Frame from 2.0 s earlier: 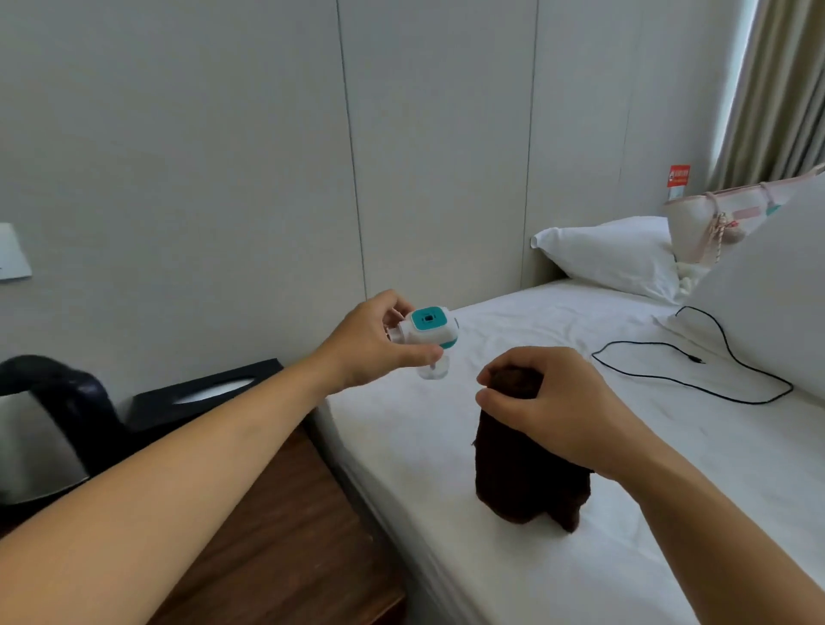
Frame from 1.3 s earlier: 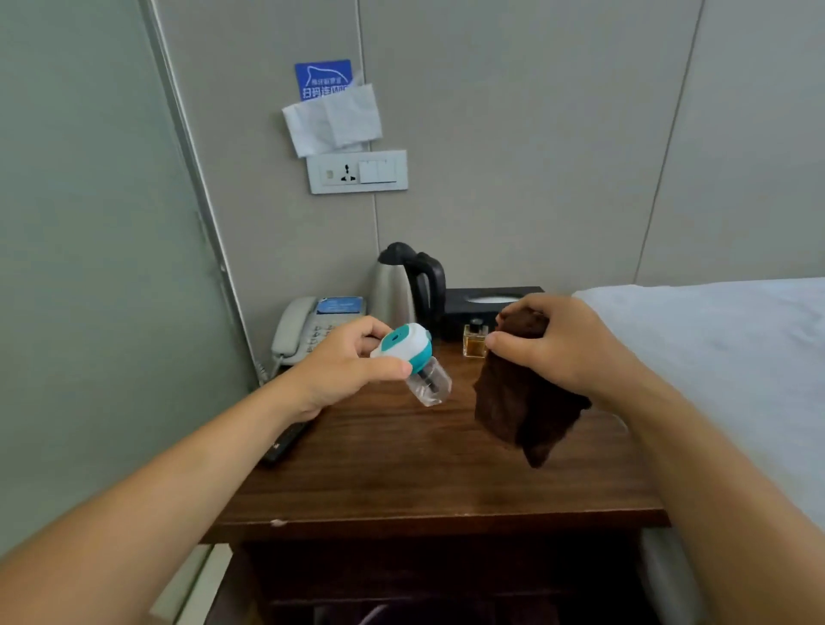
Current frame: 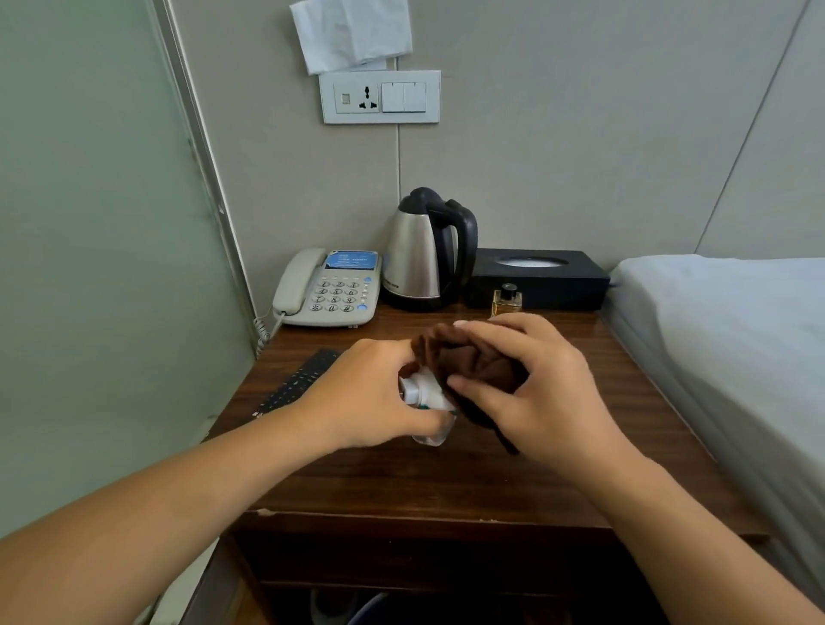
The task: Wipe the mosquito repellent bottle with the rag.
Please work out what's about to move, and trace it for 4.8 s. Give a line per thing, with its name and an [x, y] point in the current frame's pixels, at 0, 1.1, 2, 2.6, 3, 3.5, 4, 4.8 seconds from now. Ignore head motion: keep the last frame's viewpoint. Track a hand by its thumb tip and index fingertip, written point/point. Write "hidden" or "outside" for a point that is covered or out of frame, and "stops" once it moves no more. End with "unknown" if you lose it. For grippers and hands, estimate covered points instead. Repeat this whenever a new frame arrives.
white and teal mosquito repellent bottle: [429, 402] [449, 374] [432, 371] [450, 411] [442, 416] [435, 413] [429, 440] [418, 422]
dark brown rag: [474, 370] [509, 376] [488, 362] [490, 373] [484, 385] [483, 400] [494, 396] [472, 422]
left hand: [450, 420]/[445, 377] [448, 407]/[461, 343] [452, 391]/[431, 360] [450, 422]/[472, 383] [447, 416]/[456, 392] [437, 414]/[454, 383] [418, 449]/[455, 397] [433, 444]/[435, 408]
right hand: [458, 384]/[459, 321] [479, 347]/[469, 329] [461, 374]/[467, 321] [465, 378]/[466, 345] [462, 393]/[457, 358] [458, 412]/[454, 381] [470, 405]/[466, 378] [453, 443]/[448, 385]

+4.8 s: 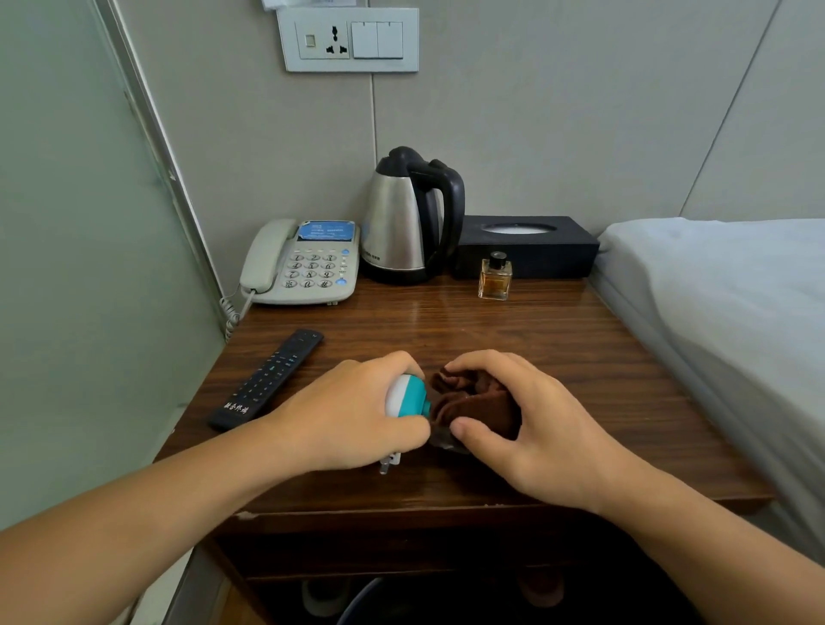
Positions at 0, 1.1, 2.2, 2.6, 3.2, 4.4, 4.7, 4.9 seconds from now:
white and teal mosquito repellent bottle: [412, 405] [424, 381] [428, 379] [437, 411] [431, 393] [424, 364] [424, 347] [426, 344]
dark brown rag: [474, 402] [478, 395] [496, 378] [493, 373] [492, 389] [488, 423] [494, 378] [489, 390]
left hand: [430, 428]/[430, 388] [438, 405]/[440, 354] [444, 411]/[449, 330] [427, 438]/[452, 378] [447, 415]/[442, 357] [432, 385]/[441, 334] [433, 377]/[439, 316] [433, 366]/[438, 307]
right hand: [454, 427]/[446, 364] [467, 429]/[456, 369] [468, 422]/[476, 338] [460, 389]/[469, 353] [469, 421]/[468, 359] [478, 440]/[450, 402] [476, 392]/[464, 336] [479, 416]/[458, 357]

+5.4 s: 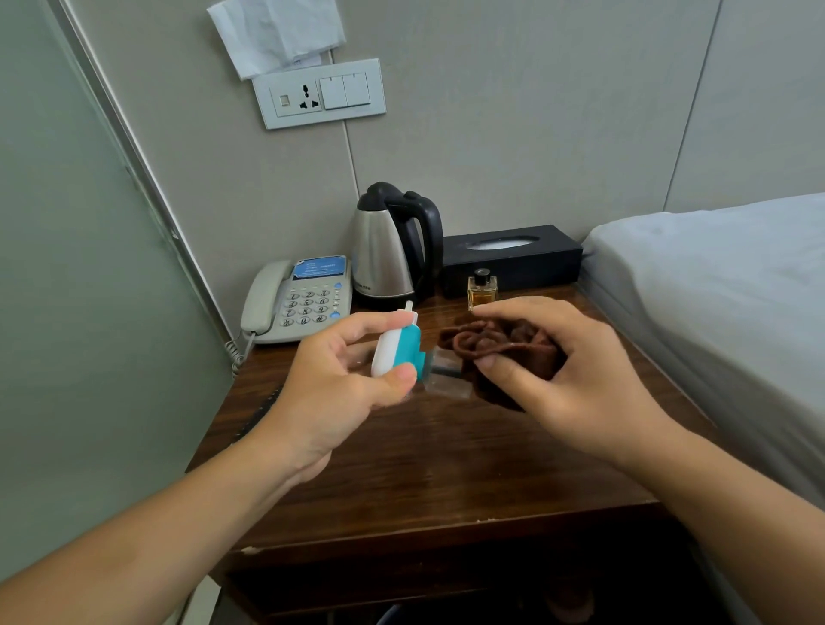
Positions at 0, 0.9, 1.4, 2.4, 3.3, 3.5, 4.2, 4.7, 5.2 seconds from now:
white and teal mosquito repellent bottle: [415, 360] [462, 373] [410, 345] [406, 358] [520, 260] [547, 253] [552, 256] [565, 242] [565, 242]
dark brown rag: [505, 353] [537, 405] [464, 421] [475, 377] [574, 319] [582, 306] [576, 318] [560, 362] [597, 388]
left hand: [413, 379]/[417, 319] [432, 411]/[449, 347] [423, 381]/[418, 318] [411, 343]/[406, 319] [524, 289]/[524, 242] [552, 273]/[549, 234] [536, 256]/[540, 219] [433, 351]/[447, 332] [470, 377]/[485, 359]
right hand: [487, 357]/[477, 306] [486, 367]/[461, 371] [452, 442]/[426, 389] [470, 401]/[459, 332] [554, 321]/[574, 281] [557, 312]/[600, 274] [556, 325]/[585, 285] [553, 375]/[544, 341] [582, 398]/[580, 360]

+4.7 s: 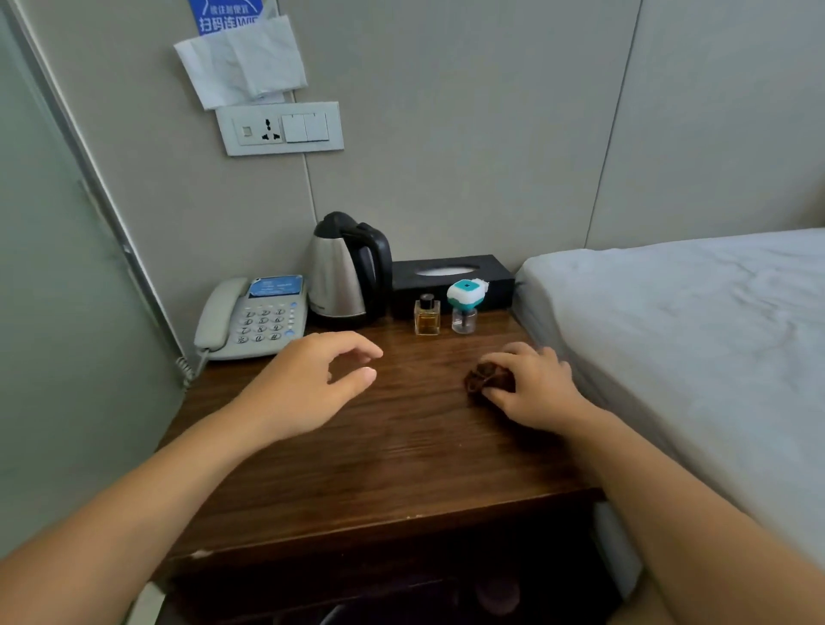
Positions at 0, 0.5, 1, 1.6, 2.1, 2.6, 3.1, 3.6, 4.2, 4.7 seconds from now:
dark brown rag: [487, 380] [514, 402] [456, 393] [457, 378] [465, 357] [456, 382] [484, 363] [469, 358] [502, 353] [510, 430]
left hand: [374, 371]/[387, 355] [404, 394]/[417, 379] [430, 329]/[461, 358] [439, 340]/[459, 308] [443, 299]/[452, 275] [460, 323]/[468, 275] [451, 376]/[452, 368] [429, 308]/[427, 313] [470, 315]/[469, 314] [465, 406]/[458, 393]
right hand: [481, 391]/[476, 361] [502, 411]/[502, 379] [443, 401]/[464, 359] [466, 344]/[462, 291] [478, 313]/[496, 293] [453, 330]/[468, 306] [484, 285]/[488, 288] [541, 294]/[530, 297] [586, 308]/[569, 299] [554, 389]/[546, 384]

